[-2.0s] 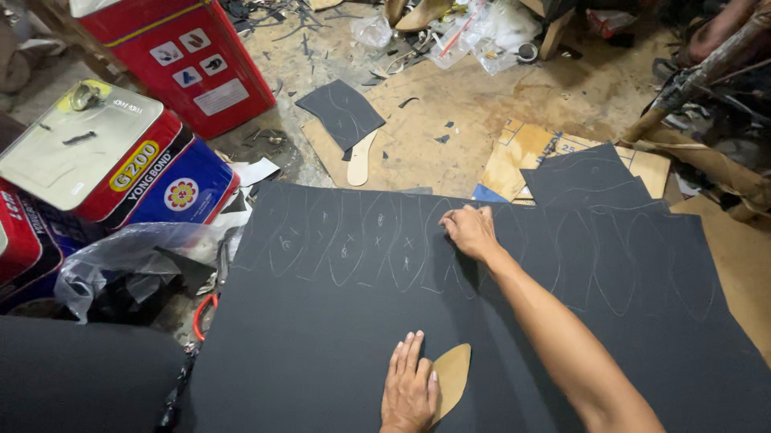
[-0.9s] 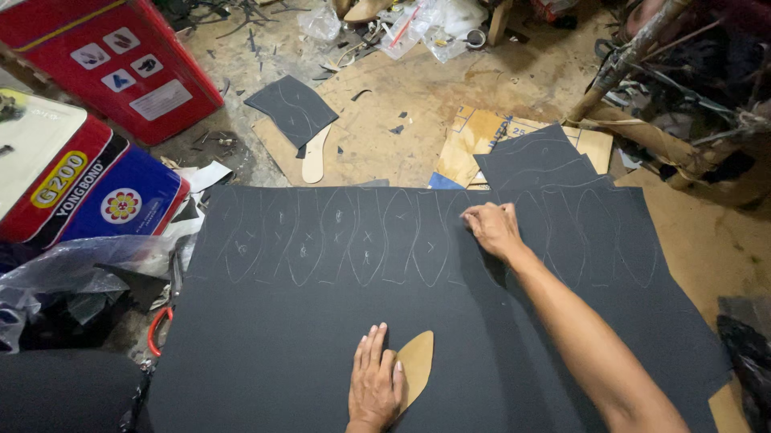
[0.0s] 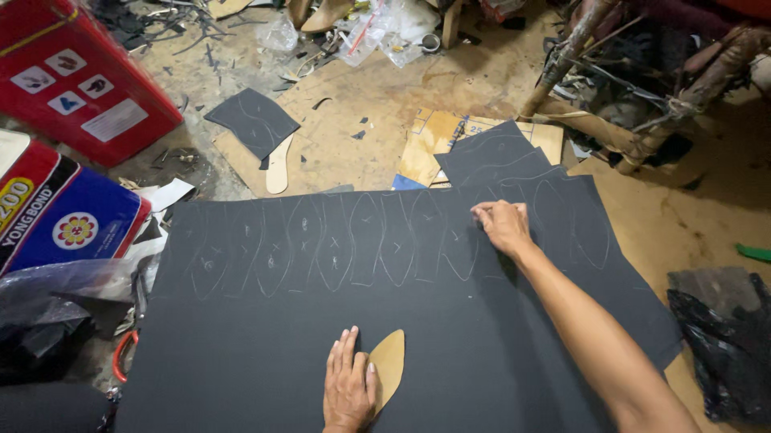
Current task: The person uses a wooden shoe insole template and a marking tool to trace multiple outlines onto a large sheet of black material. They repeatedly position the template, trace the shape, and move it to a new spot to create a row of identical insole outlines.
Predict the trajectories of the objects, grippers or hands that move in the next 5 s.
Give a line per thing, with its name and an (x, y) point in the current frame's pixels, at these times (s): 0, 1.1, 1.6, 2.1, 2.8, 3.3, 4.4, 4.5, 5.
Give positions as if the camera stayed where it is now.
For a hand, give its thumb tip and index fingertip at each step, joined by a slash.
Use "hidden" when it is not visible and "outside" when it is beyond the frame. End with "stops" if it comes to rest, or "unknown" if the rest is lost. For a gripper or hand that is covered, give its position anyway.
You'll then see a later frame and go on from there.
wooden insole template: (381, 374) (381, 374) (381, 374) (381, 374) (381, 374) (377, 395) (350, 360) (349, 362) (377, 377)
thin silver marking pen: (479, 210) (528, 225) (562, 205) (593, 218) (620, 230) (577, 236) (378, 328) hidden hidden
left hand: (369, 363)/(366, 358) (363, 363)/(361, 360) (361, 366)/(358, 360) (360, 364)/(357, 358) (367, 360)/(362, 352) (377, 362)/(370, 357) (347, 337)/(350, 342) (341, 336)/(337, 343) (240, 342)/(236, 334)
right hand: (477, 211)/(473, 213) (533, 216)/(526, 220) (557, 200)/(548, 207) (591, 215)/(580, 220) (610, 226)/(613, 238) (572, 243)/(575, 234) (361, 341)/(379, 329) (357, 334)/(368, 338) (388, 358)/(391, 364)

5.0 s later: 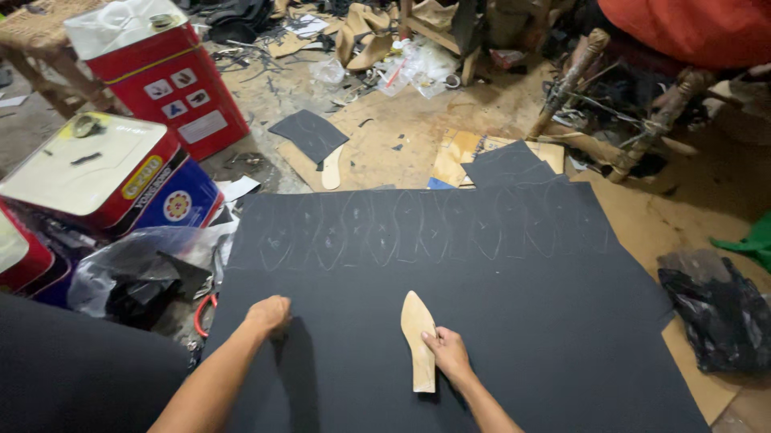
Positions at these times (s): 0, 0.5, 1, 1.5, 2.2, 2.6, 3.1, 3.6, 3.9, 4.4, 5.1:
left hand: (294, 316)/(289, 309) (311, 301)/(307, 300) (312, 302)/(307, 302) (307, 303)/(306, 302) (311, 303)/(311, 303) (308, 304)/(311, 303) (310, 303)/(311, 301) (311, 305)/(311, 304) (312, 301)/(311, 301) (311, 300)/(309, 301) (335, 304)/(351, 278)

